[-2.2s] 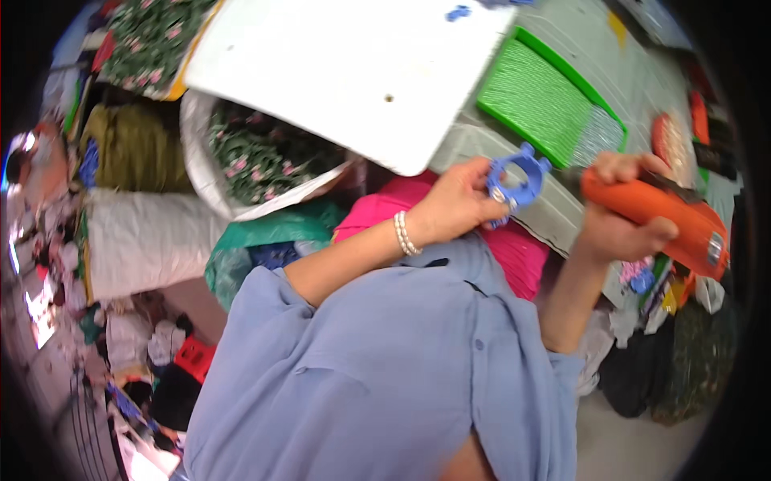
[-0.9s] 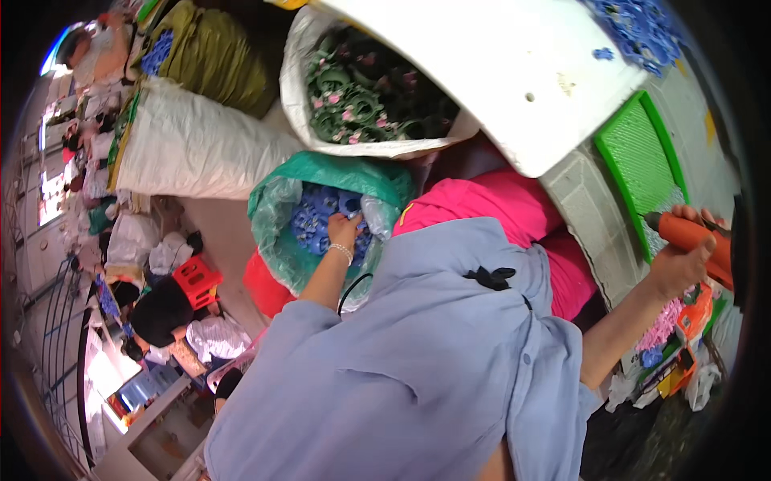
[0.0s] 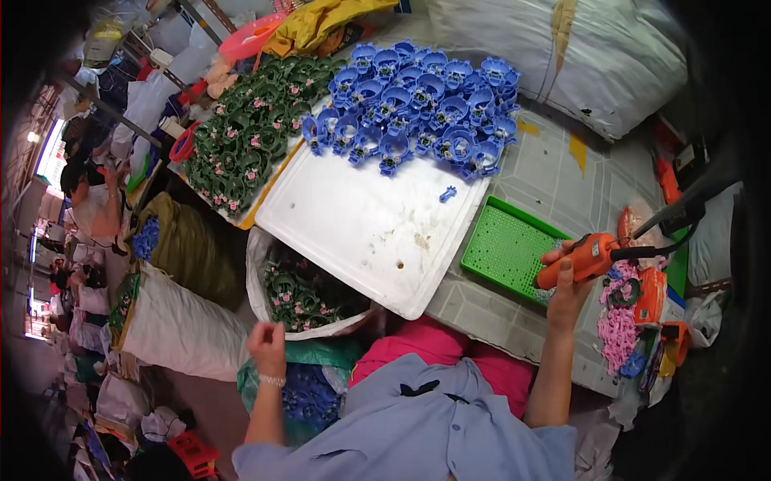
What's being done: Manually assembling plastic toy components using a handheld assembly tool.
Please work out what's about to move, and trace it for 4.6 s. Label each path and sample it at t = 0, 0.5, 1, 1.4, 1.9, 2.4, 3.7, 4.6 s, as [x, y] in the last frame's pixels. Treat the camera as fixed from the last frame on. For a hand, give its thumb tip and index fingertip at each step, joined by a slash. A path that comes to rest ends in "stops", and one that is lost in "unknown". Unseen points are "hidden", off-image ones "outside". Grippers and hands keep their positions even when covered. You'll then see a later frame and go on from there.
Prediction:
orange electric screwdriver: [581, 261] [573, 270] [573, 263] [570, 265] [568, 272] [564, 279] [586, 269] [577, 274]
blue plastic toy shell: hidden hidden hidden hidden hidden hidden [437, 247] [489, 299]
left hand: [281, 324]/[278, 332] [375, 125]/[368, 119] [371, 102]/[350, 96] [360, 105]/[349, 107] [352, 103]/[346, 97] [356, 166]/[354, 157] [442, 260]/[442, 245] [494, 316]/[496, 302]
right hand: [565, 258]/[571, 244] [554, 267]/[562, 252] [552, 262]/[562, 246] [549, 265]/[560, 247] [546, 272]/[556, 256] [543, 278]/[554, 259] [568, 265]/[570, 250] [567, 271]/[564, 252]

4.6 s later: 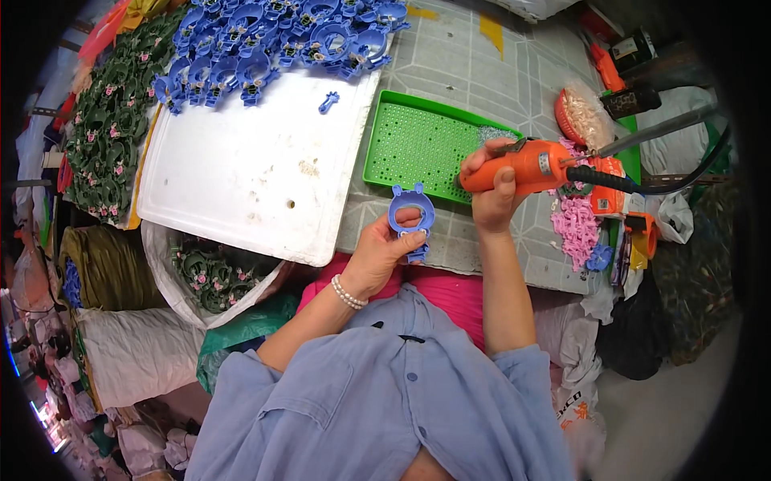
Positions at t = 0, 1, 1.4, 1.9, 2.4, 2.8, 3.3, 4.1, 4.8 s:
orange electric screwdriver: [518, 170] [533, 234] [512, 244] [502, 247] [533, 177] [533, 111] [517, 94] stops
blue plastic toy shell: [411, 215] [412, 212] [412, 211] [413, 211] [410, 209] [385, 208] [315, 167] [308, 210] [314, 288]
small blue toy leg: [328, 102] [328, 102] [328, 102] [328, 102] [328, 102] [328, 102] [328, 102] [334, 130] [357, 268]
left hand: [423, 235]/[421, 216] [426, 236]/[421, 215] [428, 235]/[422, 216] [428, 235]/[421, 215] [426, 237]/[421, 215] [396, 236]/[393, 206] [314, 199]/[303, 171] [288, 233]/[296, 199] [311, 263]/[347, 271]
right hand: [505, 168]/[495, 144] [542, 253]/[505, 182] [518, 270]/[485, 197] [502, 266]/[475, 203] [529, 183]/[507, 142] [513, 108]/[521, 92] [372, 112]/[382, 116] [332, 144]/[335, 138] [360, 283]/[365, 264]

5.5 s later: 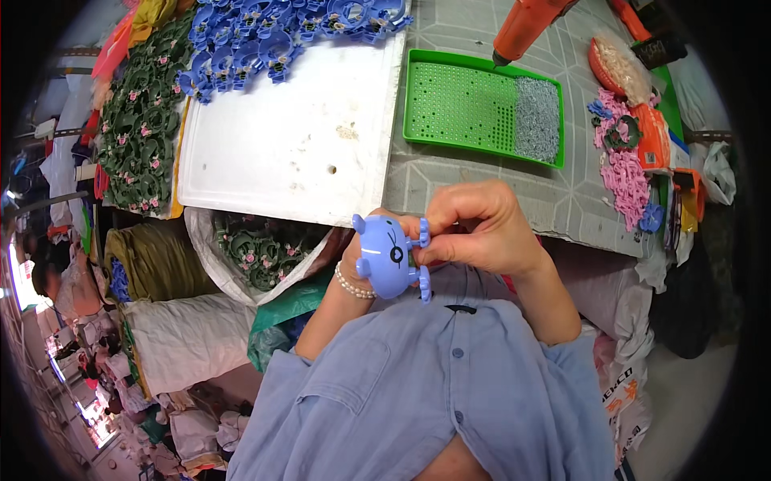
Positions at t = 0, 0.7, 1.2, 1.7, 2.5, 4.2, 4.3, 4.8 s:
orange electric screwdriver: [528, 22] [528, 22] [528, 22] [528, 22] [528, 22] [568, 73] [565, 77] [560, 81]
blue plastic toy shell: [384, 256] [386, 240] [382, 226] [377, 228] [379, 231] [464, 182] stops
small blue toy leg: [420, 236] [421, 229] [416, 226] [415, 216] [419, 215] hidden hidden hidden
left hand: [369, 235]/[414, 242] [327, 220]/[400, 223] [362, 222]/[401, 211] [363, 223]/[402, 210] [359, 222]/[404, 215] [456, 202]/[449, 171] stops
right hand: [424, 259]/[435, 242] [426, 253]/[428, 238] [429, 235]/[423, 224] [424, 231]/[422, 227] [425, 231]/[423, 230] [546, 76]/[538, 63] [547, 76]/[536, 65] [547, 80]/[533, 67]

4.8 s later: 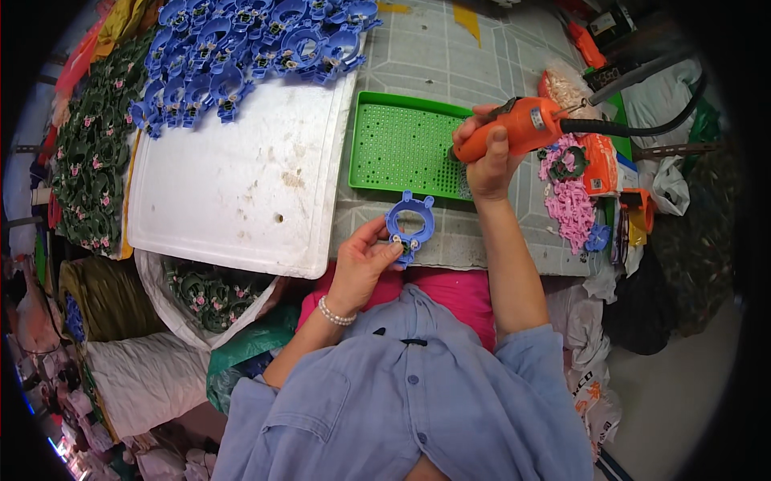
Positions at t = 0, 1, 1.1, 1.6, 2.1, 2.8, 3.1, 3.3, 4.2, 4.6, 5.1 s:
orange electric screwdriver: [511, 131] [533, 142] [538, 150] [520, 212] [484, 232] [479, 242] [483, 255] [482, 254] [487, 244] [516, 229] [533, 224]
left hand: [400, 244]/[395, 215] [402, 245]/[394, 213] [406, 244]/[392, 209] [408, 242]/[391, 203] [408, 242]/[392, 205] [412, 237]/[394, 204] [416, 236]/[397, 206] [416, 235]/[397, 206] [417, 234]/[400, 203] [410, 238]/[396, 204] [390, 254]/[379, 216]
right hand: [497, 126]/[483, 109] [512, 138]/[497, 114] [525, 151]/[503, 119] [554, 231]/[483, 159] [505, 250]/[445, 184] [486, 260]/[443, 194] [484, 273]/[446, 202] [486, 270]/[446, 203] [508, 255]/[456, 191] [549, 238]/[485, 170] [563, 231]/[499, 161]

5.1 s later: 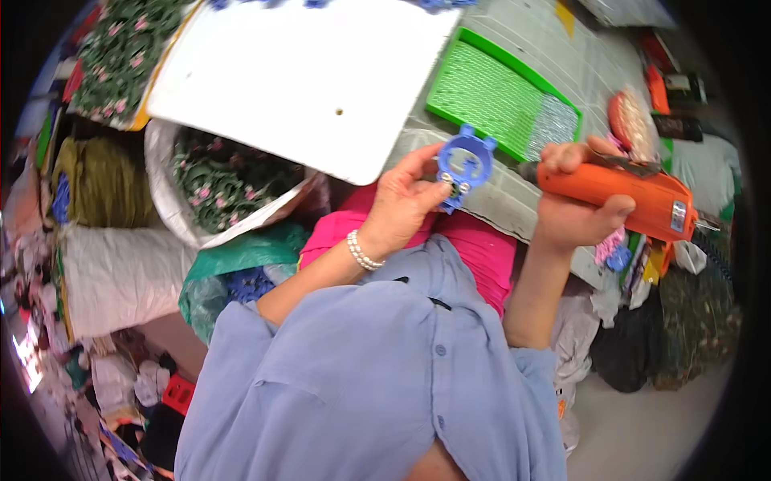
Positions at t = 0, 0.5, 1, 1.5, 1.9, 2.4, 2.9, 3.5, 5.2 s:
orange electric screwdriver: [617, 192] [594, 122] [581, 114] [588, 121] [601, 121] [573, 115] [576, 122] [583, 121] hidden
blue plastic toy shell: [464, 162] [333, 235] [275, 295] hidden hidden hidden hidden hidden hidden
blue plastic toy shell: hidden hidden hidden hidden hidden hidden outside [400, 49] [466, 155]
left hand: [447, 187]/[445, 149] [311, 255]/[312, 223] [269, 306]/[264, 297] [285, 310]/[281, 301] [267, 273]/[263, 274] [365, 68]/[363, 46] outside [399, 70]/[379, 41] [472, 189]/[468, 157]
right hand: [632, 214]/[589, 134] [608, 116]/[576, 90] [597, 103]/[563, 78] [583, 111]/[568, 94] [581, 111]/[575, 94] [548, 107]/[552, 86] [549, 113]/[552, 94] [554, 113]/[558, 97] unknown

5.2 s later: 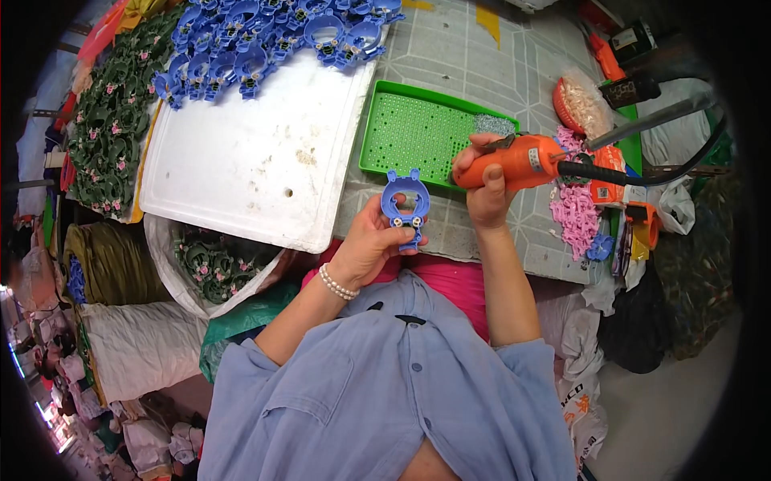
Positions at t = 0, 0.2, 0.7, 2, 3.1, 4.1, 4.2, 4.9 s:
orange electric screwdriver: hidden [511, 163] [509, 162] [508, 221] [498, 229] [513, 164] [512, 163] [504, 220]

